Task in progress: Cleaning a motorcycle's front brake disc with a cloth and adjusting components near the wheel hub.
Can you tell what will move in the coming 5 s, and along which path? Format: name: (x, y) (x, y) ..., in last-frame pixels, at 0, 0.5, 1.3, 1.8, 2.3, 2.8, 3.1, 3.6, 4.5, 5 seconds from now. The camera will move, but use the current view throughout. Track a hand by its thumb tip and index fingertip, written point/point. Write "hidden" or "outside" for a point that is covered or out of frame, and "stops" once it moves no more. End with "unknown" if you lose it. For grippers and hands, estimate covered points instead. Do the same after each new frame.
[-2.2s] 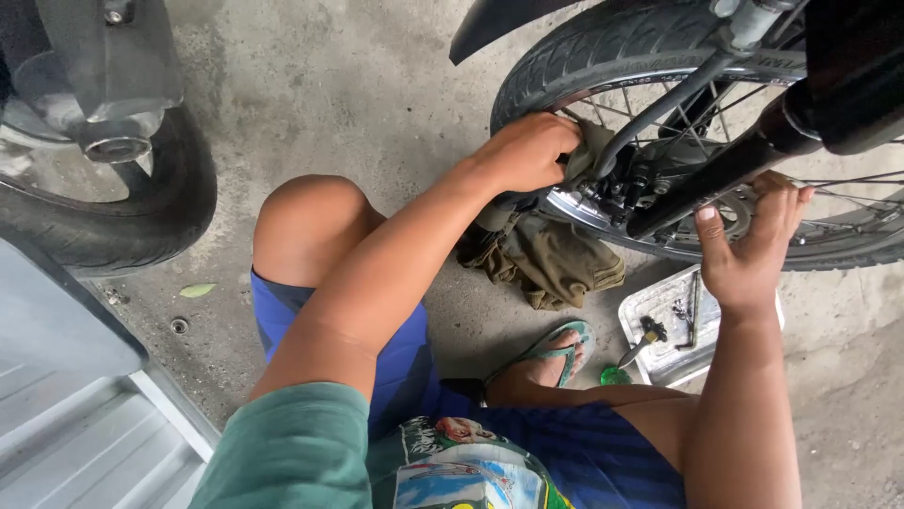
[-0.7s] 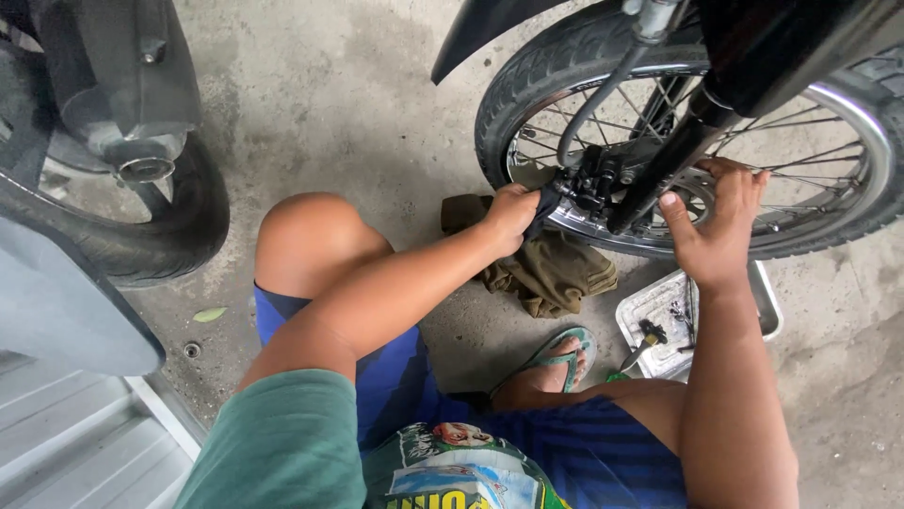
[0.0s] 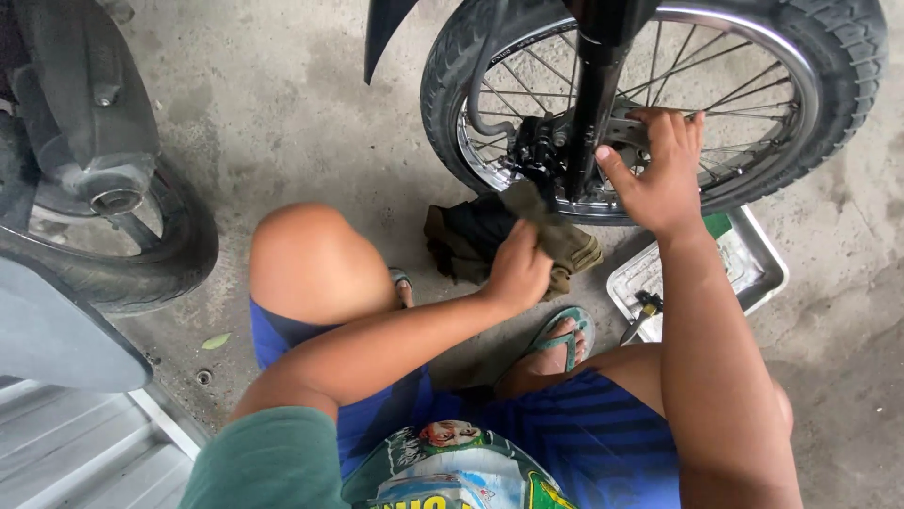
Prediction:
olive and black cloth rag: (501, 233) (512, 224) (514, 227) (507, 225) (502, 229) (506, 229) (500, 231) (501, 231) (501, 225) (461, 278)
left hand: (558, 232)/(560, 238) (618, 168)/(620, 214) (600, 180)/(612, 198) (610, 211)/(596, 221) (594, 213)/(577, 213) (621, 197)/(590, 189) (602, 206)/(574, 168) (617, 213)/(587, 204) (609, 231)/(579, 214) (515, 214)/(524, 257)

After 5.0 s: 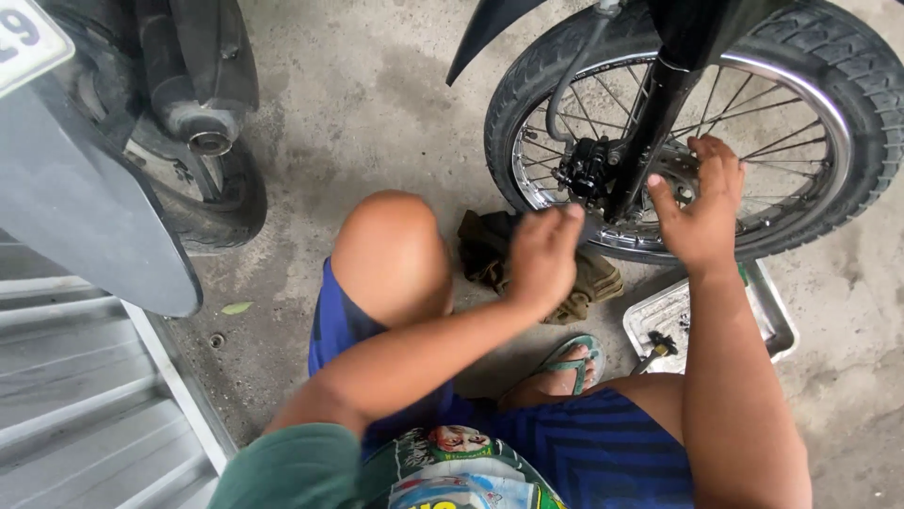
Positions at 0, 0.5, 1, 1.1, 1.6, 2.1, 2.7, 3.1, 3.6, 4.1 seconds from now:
olive and black cloth rag: (508, 262) (533, 253) (538, 249) (543, 250) (538, 244) (538, 236) (545, 256) (577, 271) (605, 262) (621, 262)
left hand: (571, 208)/(568, 254) (492, 131)/(505, 140) (535, 130)/(537, 134) (553, 130)/(571, 141) (574, 132)/(587, 138) (561, 122)/(570, 155) (545, 164)/(536, 170) (594, 227)/(592, 226) (629, 237)/(650, 185) (590, 223)/(569, 249)
right hand: (654, 179)/(688, 146) (653, 189)/(669, 168) (673, 181)/(687, 164) (668, 177)/(685, 164) (652, 177)/(673, 153) (657, 192)/(688, 153) (697, 207)/(724, 172) (677, 207)/(687, 187) (653, 239)/(643, 231) (713, 206)/(718, 183)

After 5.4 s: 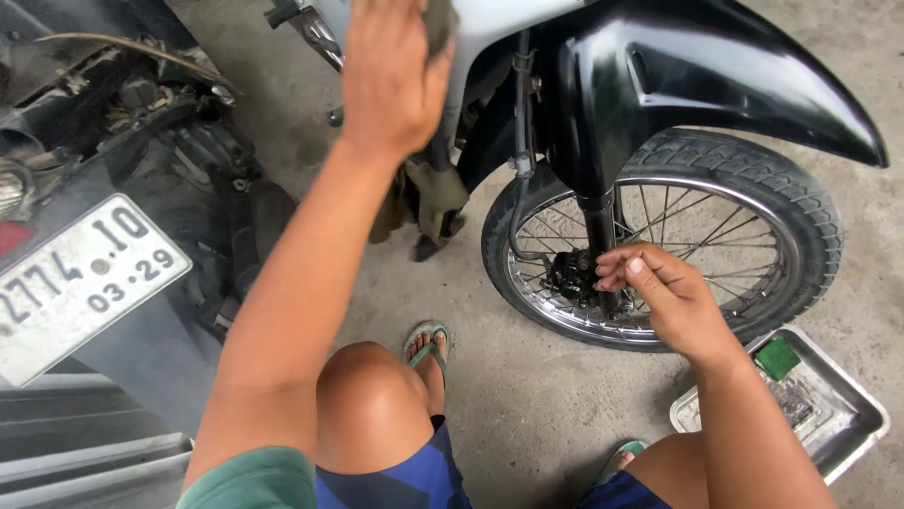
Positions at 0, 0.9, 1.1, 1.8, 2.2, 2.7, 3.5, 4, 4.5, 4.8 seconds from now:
olive and black cloth rag: (428, 177) (363, 220) (416, 238) (442, 279) (458, 344) (556, 328) (546, 298) (551, 300) (560, 290) (565, 284)
left hand: (453, 38)/(443, 7) (362, 227)/(334, 201) (342, 253)/(308, 230) (355, 239)/(373, 239) (429, 366)/(395, 383) (558, 230)/(537, 258) (526, 192)/(553, 209) (477, 200)/(515, 216) (473, 208)/(513, 228) (457, 206)/(498, 223)
right hand: (626, 262)/(599, 263) (671, 248)/(620, 249) (647, 251)/(604, 251) (599, 276)/(577, 277) (576, 289)/(550, 281) (600, 322)/(586, 292) (558, 212)/(596, 174) (551, 207)/(599, 170) (604, 176)/(638, 146) (616, 176)/(635, 162)

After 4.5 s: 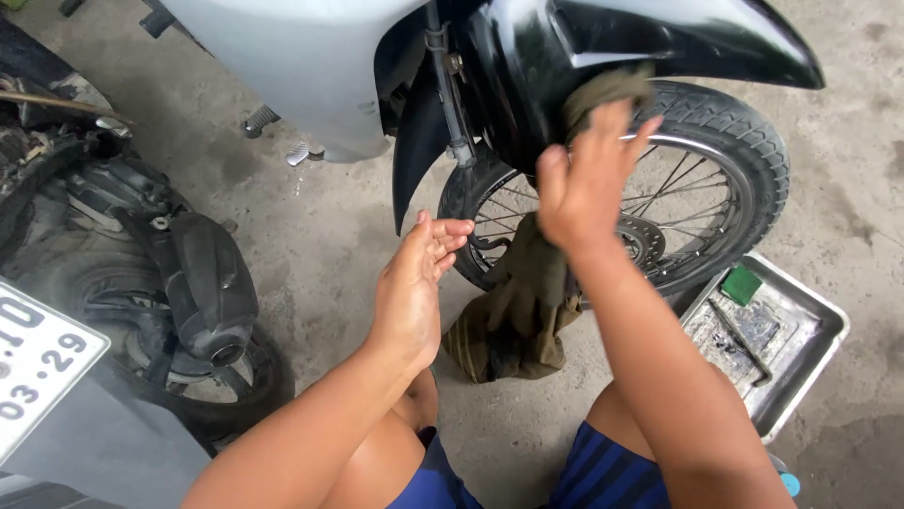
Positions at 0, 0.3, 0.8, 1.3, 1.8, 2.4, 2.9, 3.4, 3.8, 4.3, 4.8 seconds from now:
olive and black cloth rag: (530, 276) (534, 271) (516, 301) (554, 298) (537, 263) (540, 274) (541, 276) (540, 277) (571, 282) (592, 268) (541, 267)
left hand: (419, 218)/(467, 228) (400, 220)/(450, 227) (423, 234)/(467, 237) (546, 251)/(547, 266) (507, 170)/(516, 187) (508, 157)/(522, 154) (506, 152)/(509, 134) (511, 147)/(516, 137) (545, 221)/(550, 242) (513, 306)/(502, 304) (431, 257)/(427, 250)
right hand: (550, 148)/(579, 110) (563, 148)/(580, 128) (520, 249)/(535, 202) (619, 246)/(613, 240) (568, 140)/(576, 146) (567, 145)/(577, 155) (567, 135)/(572, 142) (568, 139)/(574, 149) (631, 198)/(637, 201) (800, 165)/(796, 187) (767, 163)/(759, 176)

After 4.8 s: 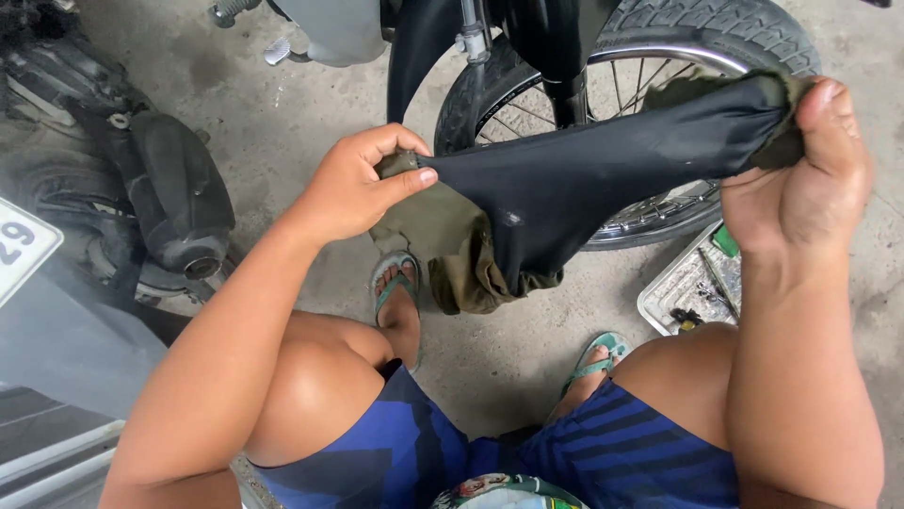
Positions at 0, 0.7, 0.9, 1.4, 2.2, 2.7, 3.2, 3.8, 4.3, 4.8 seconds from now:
olive and black cloth rag: (551, 191) (493, 262) (489, 269) (512, 256) (500, 258) (500, 270) (495, 271) (492, 275) (472, 279) (473, 275)
left hand: (431, 171)/(427, 163) (486, 258)/(493, 231) (492, 248)/(504, 229) (506, 263)/(504, 213) (501, 202)/(512, 206) (514, 217)/(512, 241) (524, 197)/(519, 219) (522, 199)/(507, 220) (535, 181)/(510, 227) (500, 148)/(452, 184)
right hand: (820, 86)/(807, 102) (530, 248)/(524, 219) (511, 264)/(514, 236) (538, 233)/(538, 230) (535, 224)/(537, 225) (520, 235)/(528, 247) (529, 229)/(546, 254) (526, 227)/(532, 245) (502, 244)/(510, 262) (401, 424)/(420, 423)

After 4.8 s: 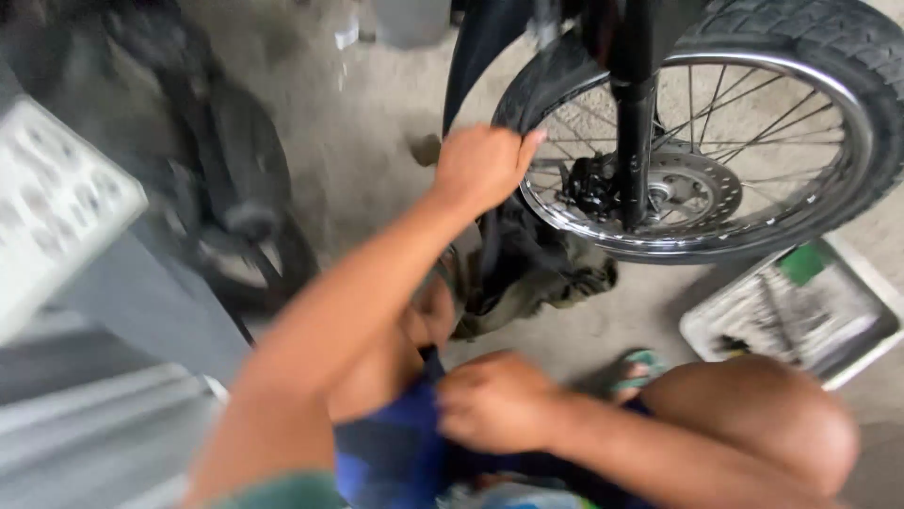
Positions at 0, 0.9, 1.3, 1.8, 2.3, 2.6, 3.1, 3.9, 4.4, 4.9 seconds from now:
olive and black cloth rag: (516, 269) (502, 267) (514, 261) (499, 274) (480, 248) (465, 229) (469, 281) (572, 257) (534, 278) (522, 263)
left hand: (544, 136)/(495, 176) (547, 186)/(513, 198) (541, 181)/(510, 205) (557, 158)/(524, 208) (372, 92)/(350, 149) (397, 77)/(357, 135) (264, 91)/(260, 129) (524, 234)/(527, 232) (557, 250)/(561, 242) (551, 205)/(520, 225)
right hand: (445, 414)/(463, 414) (529, 248)/(547, 258) (550, 214)/(544, 228) (513, 253)/(541, 280) (555, 248)/(601, 256) (514, 287)/(542, 293) (617, 404)/(658, 402) (734, 201)/(746, 232) (559, 262)/(563, 251) (568, 237)/(570, 223)

